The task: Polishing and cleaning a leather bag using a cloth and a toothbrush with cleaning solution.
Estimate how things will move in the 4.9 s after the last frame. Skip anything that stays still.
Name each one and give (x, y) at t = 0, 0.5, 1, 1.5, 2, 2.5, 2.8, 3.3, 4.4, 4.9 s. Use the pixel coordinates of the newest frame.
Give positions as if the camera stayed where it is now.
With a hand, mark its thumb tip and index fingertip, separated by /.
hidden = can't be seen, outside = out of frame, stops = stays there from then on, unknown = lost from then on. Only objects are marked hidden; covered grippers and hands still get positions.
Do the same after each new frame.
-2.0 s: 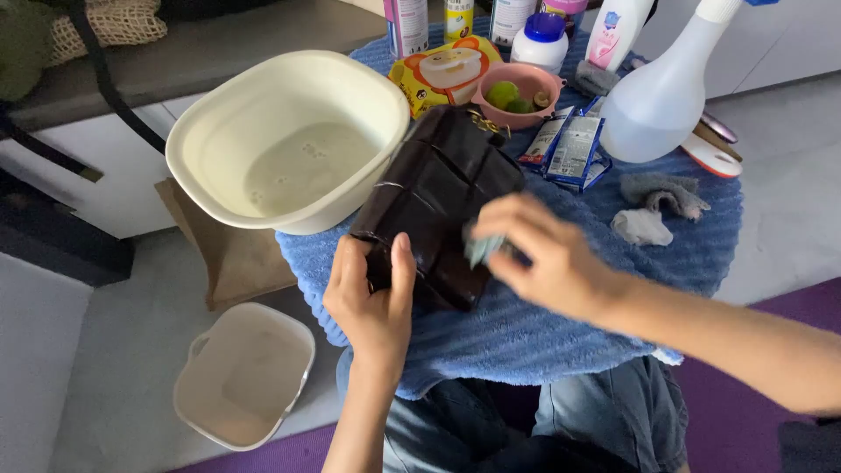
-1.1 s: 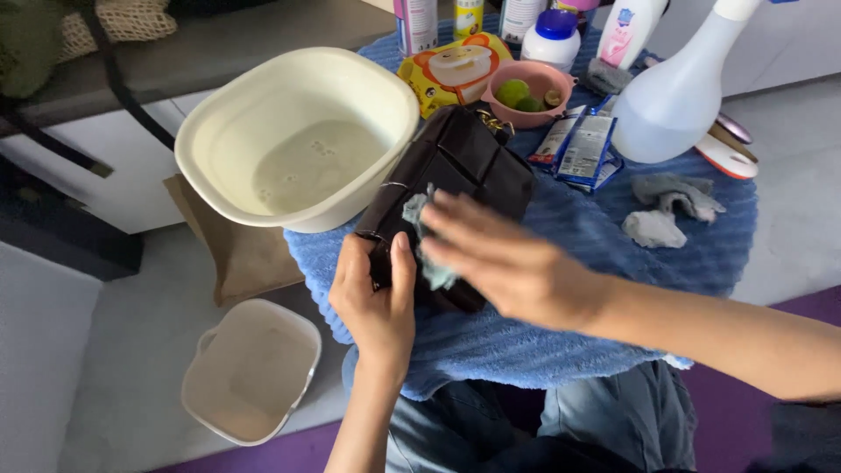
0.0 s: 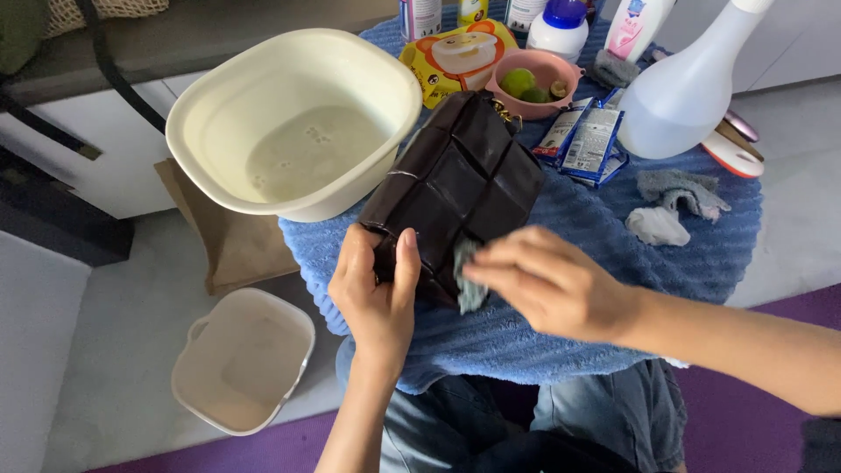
green-gray fluffy cloth: (469, 275) (489, 301) (431, 258) (440, 283) (467, 172) (476, 190) (487, 218) (501, 119) (539, 159) (528, 190)
left hand: (403, 230)/(393, 258) (410, 242)/(409, 264) (388, 249)/(391, 275) (399, 246)/(405, 266) (433, 247)/(404, 269) (439, 244)/(409, 273) (427, 238)/(405, 267) (428, 242)/(393, 275) (433, 246)/(406, 275) (429, 243)/(409, 275)
right hand: (485, 279)/(467, 276) (502, 298)/(486, 310) (452, 269)/(435, 268) (459, 300)/(446, 297) (480, 185)/(470, 184) (469, 195)/(466, 190) (473, 222)/(476, 217) (513, 109)/(520, 114) (523, 163)/(531, 153) (515, 194)/(520, 187)

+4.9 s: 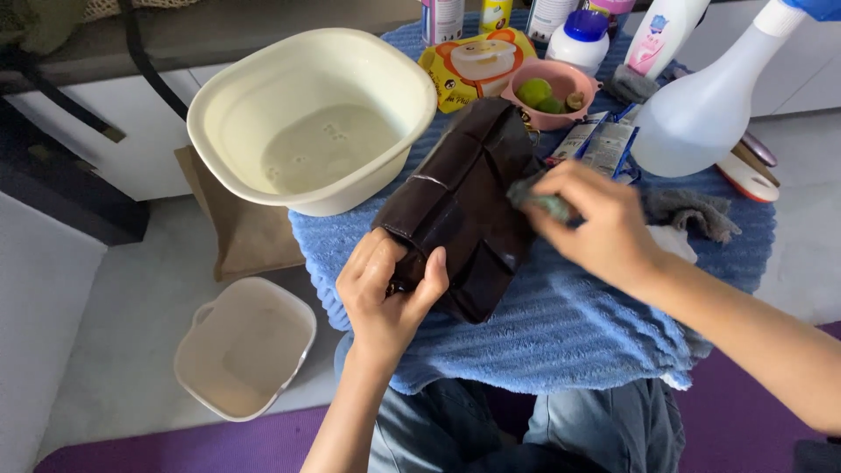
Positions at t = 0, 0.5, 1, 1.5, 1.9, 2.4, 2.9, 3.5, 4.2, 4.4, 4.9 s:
green-gray fluffy cloth: (539, 200) (547, 161) (544, 201) (559, 167) (518, 197) (511, 244) (543, 193) (500, 231) (543, 142) (497, 166) (535, 98)
left hand: (436, 244)/(413, 274) (435, 243)/(410, 274) (437, 244)/(409, 271) (429, 241)/(404, 270) (427, 238)/(403, 267) (433, 242)/(407, 268) (433, 243)/(410, 271) (430, 241)/(406, 268) (433, 241)/(405, 269) (437, 242)/(409, 271) (396, 275)/(405, 279)
right hand: (525, 203)/(530, 196) (543, 156)/(541, 158) (536, 199)/(542, 203) (554, 163)/(558, 165) (506, 192)/(501, 187) (500, 244)/(504, 244) (530, 192)/(535, 193) (491, 228)/(496, 235) (540, 131)/(540, 130) (490, 162)/(488, 165) (537, 80)/(542, 83)

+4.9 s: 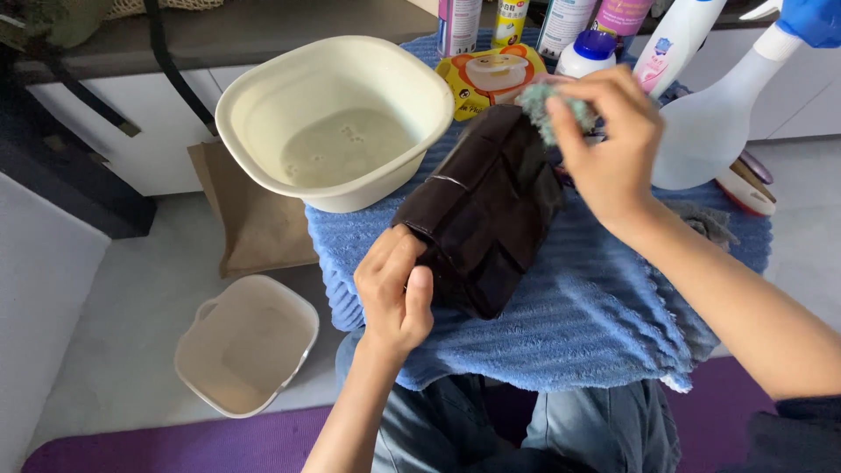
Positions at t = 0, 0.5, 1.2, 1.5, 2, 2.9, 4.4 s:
green-gray fluffy cloth: (549, 109) (502, 167) (466, 304) (490, 296) (534, 217) (485, 297) (509, 157)
left hand: (418, 267)/(421, 275) (393, 297)/(433, 272) (389, 310)/(434, 277) (384, 289)/(428, 270) (380, 273)/(435, 268) (396, 267)/(417, 273) (394, 267)/(432, 265)
right hand: (552, 93)/(556, 95) (502, 182)/(511, 160) (482, 325)/(468, 320) (505, 316)/(492, 302) (526, 209)/(528, 204) (516, 326)/(493, 326) (540, 171)/(516, 188)

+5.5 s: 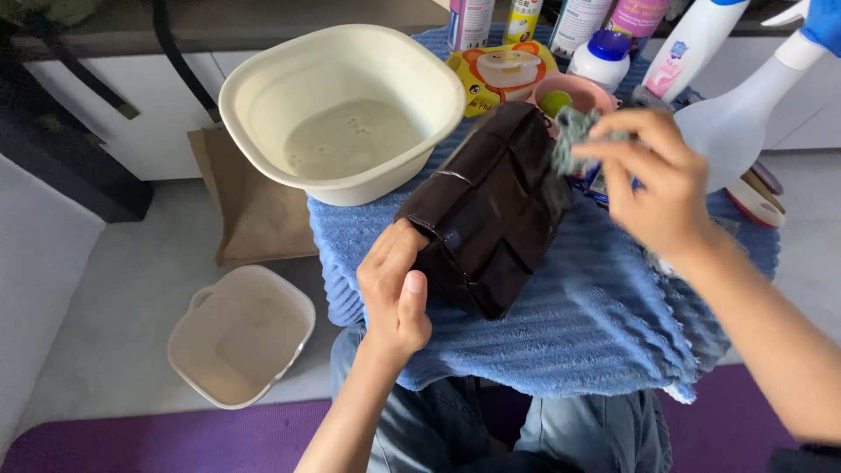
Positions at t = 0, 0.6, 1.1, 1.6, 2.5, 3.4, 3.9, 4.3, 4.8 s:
green-gray fluffy cloth: (574, 141) (521, 257) (528, 275) (489, 277) (545, 119) (553, 128) (575, 107) (484, 87) (349, 58)
left hand: (410, 271)/(431, 266) (417, 270)/(437, 264) (422, 268)/(439, 269) (412, 269)/(424, 269) (416, 268)/(439, 264) (410, 265)/(441, 260) (376, 223)/(410, 263) (374, 246)/(402, 270) (372, 247)/(405, 272)
right hand: (610, 137)/(578, 154) (567, 236)/(535, 252) (568, 254)/(533, 283) (545, 300)/(502, 305) (578, 110)/(540, 118) (592, 122)/(562, 133) (612, 94)/(610, 94) unknown

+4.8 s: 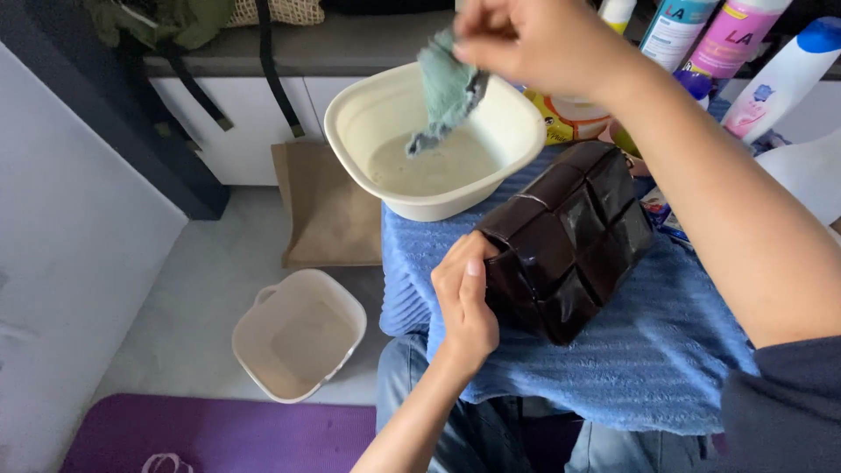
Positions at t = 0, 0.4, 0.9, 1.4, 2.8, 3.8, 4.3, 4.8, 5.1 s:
green-gray fluffy cloth: (447, 89) (446, 116) (429, 98) (423, 95) (409, 217) stops
crumpled white wipe: hidden hidden hidden hidden (776, 272) (528, 282) (541, 308) (625, 230) (751, 253)
left hand: (470, 257)/(489, 284) (465, 256)/(484, 281) (463, 259)/(484, 282) (462, 259)/(482, 282) (449, 254)/(468, 280) (489, 292)/(494, 297) (487, 292)/(491, 299) (491, 292)/(493, 303) (482, 286)/(493, 300)
right hand: (462, 43)/(463, 36) (454, 43)/(460, 45) (428, 47)/(427, 44) (413, 56)/(399, 55) (780, 274)/(764, 263) (555, 327)/(525, 286) (569, 343)/(542, 309) (644, 223)/(620, 216) (755, 243)/(746, 215)

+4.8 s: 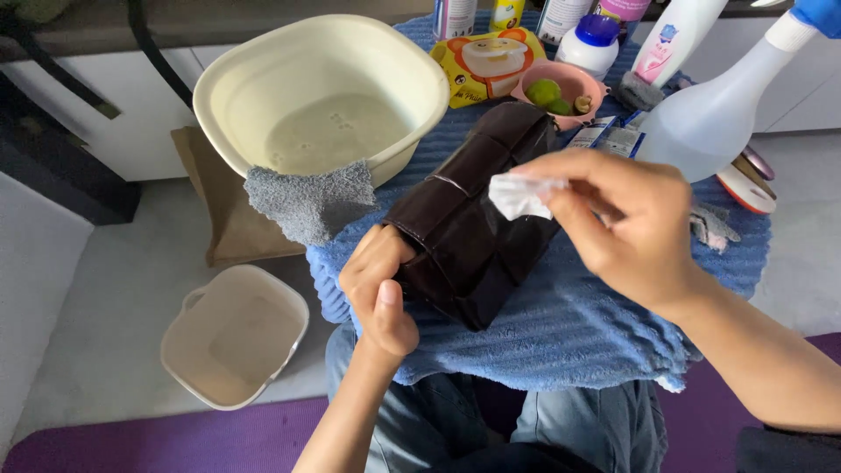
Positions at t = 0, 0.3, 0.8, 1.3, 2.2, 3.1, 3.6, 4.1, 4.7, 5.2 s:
dark brown woven leather bag: (476, 215) (479, 211) (484, 214) (470, 227) (469, 206) (477, 215) (485, 222) (489, 205) (501, 217) (475, 205)
crumpled white wipe: (523, 196) (657, 202) (664, 265) stops
small gray cloth: (712, 226) (712, 226) (712, 226) (486, 179) (457, 271) (482, 274) (593, 183) (489, 283) (504, 319) (484, 259)
left hand: (384, 282)/(404, 287) (374, 276)/(403, 285) (371, 275)/(404, 283) (369, 277)/(395, 288) (357, 271)/(386, 285) (383, 294)/(413, 289) (388, 291)/(417, 292) (381, 278)/(424, 292) (408, 294)/(438, 295) (358, 253)/(384, 278)
right hand: (546, 185)/(523, 179) (662, 191)/(654, 164) (683, 240)/(684, 204) (513, 207)/(489, 200) (483, 293)/(450, 283) (494, 300)/(469, 288) (623, 214)/(583, 208) (494, 300)/(481, 303) (515, 322)/(497, 340) (505, 294)/(478, 274)

